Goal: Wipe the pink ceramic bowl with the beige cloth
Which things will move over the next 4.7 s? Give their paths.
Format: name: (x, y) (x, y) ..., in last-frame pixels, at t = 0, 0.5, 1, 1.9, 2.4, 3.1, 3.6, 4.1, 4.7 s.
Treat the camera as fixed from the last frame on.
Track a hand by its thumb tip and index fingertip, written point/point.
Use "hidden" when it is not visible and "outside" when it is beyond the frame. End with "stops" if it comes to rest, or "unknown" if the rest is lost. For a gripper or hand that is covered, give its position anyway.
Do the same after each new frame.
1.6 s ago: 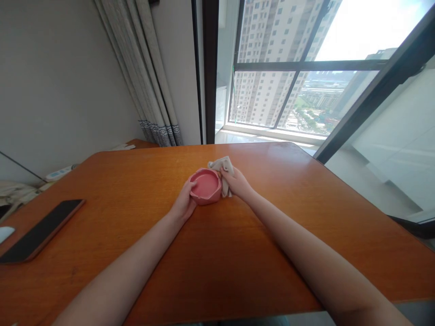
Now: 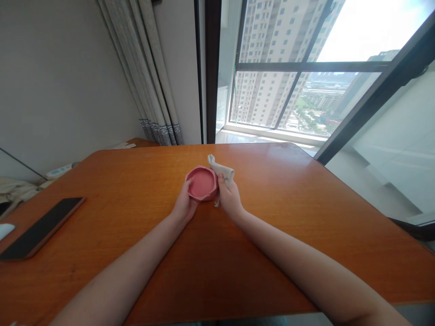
pink ceramic bowl: (202, 184) (212, 184) (203, 181) (207, 188) (211, 184) (206, 185) (204, 185) (203, 182) (206, 185)
left hand: (194, 178)/(198, 174) (202, 179)/(209, 175) (199, 179)/(199, 174) (199, 176)/(205, 173) (201, 178)/(204, 174) (200, 179)/(202, 175) (199, 182)/(199, 177) (201, 185)/(200, 182) (198, 184)/(195, 178)

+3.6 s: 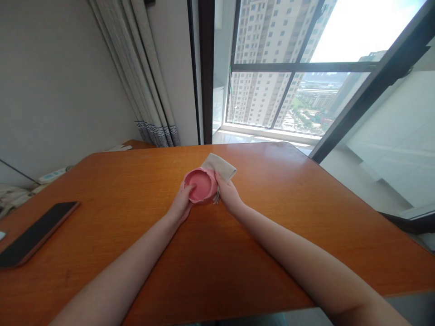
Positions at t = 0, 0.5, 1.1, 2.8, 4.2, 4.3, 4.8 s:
pink ceramic bowl: (200, 186) (200, 182) (202, 186) (200, 188) (266, 166) stops
beige cloth: (221, 169) (223, 171) (224, 174) (213, 205) (208, 192) stops
left hand: (196, 183)/(195, 178) (197, 186)/(197, 183) (195, 185)/(192, 179) (186, 180)/(189, 176) (214, 203)/(214, 205) (214, 204)/(214, 205) (211, 197)/(211, 198)

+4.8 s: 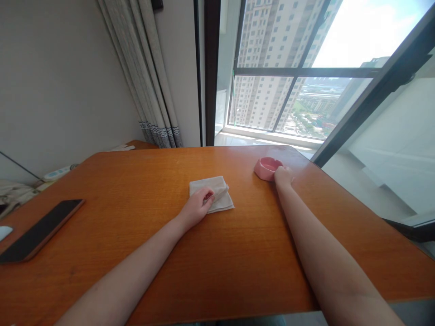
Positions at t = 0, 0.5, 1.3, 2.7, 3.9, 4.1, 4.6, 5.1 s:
beige cloth: (212, 194) (210, 190) (219, 185) (212, 188) (200, 190) (201, 190) (205, 192) (284, 198)
left hand: (214, 198)/(214, 199) (191, 182)/(192, 181) (197, 186)/(200, 178) (186, 186)/(180, 185) (209, 195)/(211, 190) (213, 197)/(214, 190) (191, 180)/(197, 178) (202, 188)/(205, 190)
right hand: (281, 169)/(277, 167) (248, 166)/(248, 154) (216, 186)/(218, 177) (218, 184)/(225, 174) (208, 196)/(205, 190) (216, 185)/(207, 185) (208, 202)/(209, 194) (296, 201)/(290, 200)

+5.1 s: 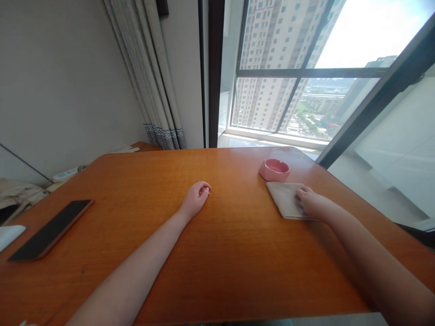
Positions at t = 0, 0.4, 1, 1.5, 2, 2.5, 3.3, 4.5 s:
pink ceramic bowl: (275, 170) (275, 170) (275, 170) (275, 170) (275, 170) (275, 170) (275, 170) (166, 169)
beige cloth: (291, 200) (301, 202) stops
left hand: (209, 189)/(211, 191) (215, 199)/(217, 199) (214, 201)/(211, 205) (215, 201)/(212, 205) (214, 201)/(212, 205) (215, 201)/(212, 205) (217, 201)/(219, 202) (176, 177)/(171, 180)
right hand: (304, 203)/(297, 202) (240, 189)/(236, 185) (216, 197)/(215, 200) (216, 197)/(216, 200) (216, 197)/(216, 200) (215, 197)/(216, 200) (265, 173)/(271, 176) (223, 198)/(214, 182)

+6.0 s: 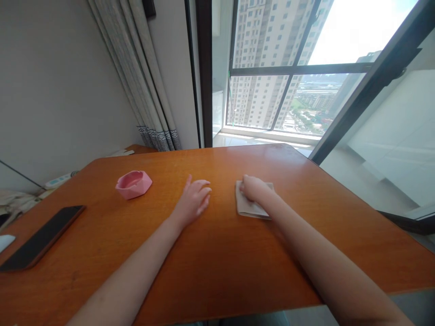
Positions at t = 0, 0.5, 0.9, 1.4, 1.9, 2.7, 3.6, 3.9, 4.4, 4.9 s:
pink ceramic bowl: (134, 185) (134, 185) (134, 185) (134, 185) (134, 185) (134, 185) (134, 185) (134, 185) (137, 182) (202, 181)
beige cloth: hidden (172, 217) (111, 226) stops
left hand: (207, 197)/(211, 193) (203, 230)/(206, 213) (148, 225)/(151, 214) (209, 195)/(212, 194) (221, 188)/(222, 194) (222, 192)/(223, 195) (220, 190)/(222, 193) (175, 173)/(175, 166) (150, 184)/(144, 184) (208, 192)/(205, 192)

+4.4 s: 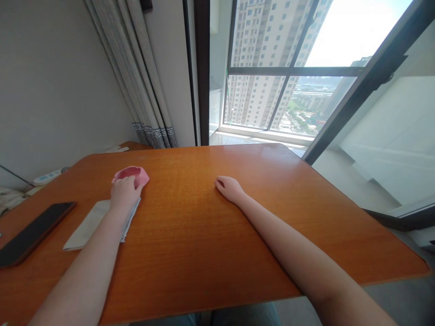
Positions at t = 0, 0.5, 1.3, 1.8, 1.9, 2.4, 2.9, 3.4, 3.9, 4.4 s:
pink ceramic bowl: (131, 179) (197, 179) (199, 181) (199, 181) (199, 181) (199, 181) (196, 179) (189, 180) stops
beige cloth: (99, 224) (99, 224) (111, 221) (138, 200) (164, 186) (207, 176) (203, 183) (197, 190) (204, 189) (207, 183)
left hand: (145, 182)/(139, 181) (202, 190)/(199, 189) (85, 226)/(81, 220) (139, 197)/(143, 195) (156, 183)/(164, 180) (185, 177)/(183, 174) (189, 182)/(189, 177) (182, 184)/(178, 170) (185, 181)/(177, 168) (187, 185)/(181, 168)
right hand: (216, 182)/(219, 188) (217, 177)/(220, 184) (216, 180)/(219, 188) (217, 181)/(219, 188) (218, 179)/(220, 187) (221, 166)/(215, 164) (202, 196)/(197, 183) (198, 197)/(191, 194) (202, 195)/(198, 195) (207, 189)/(203, 189)

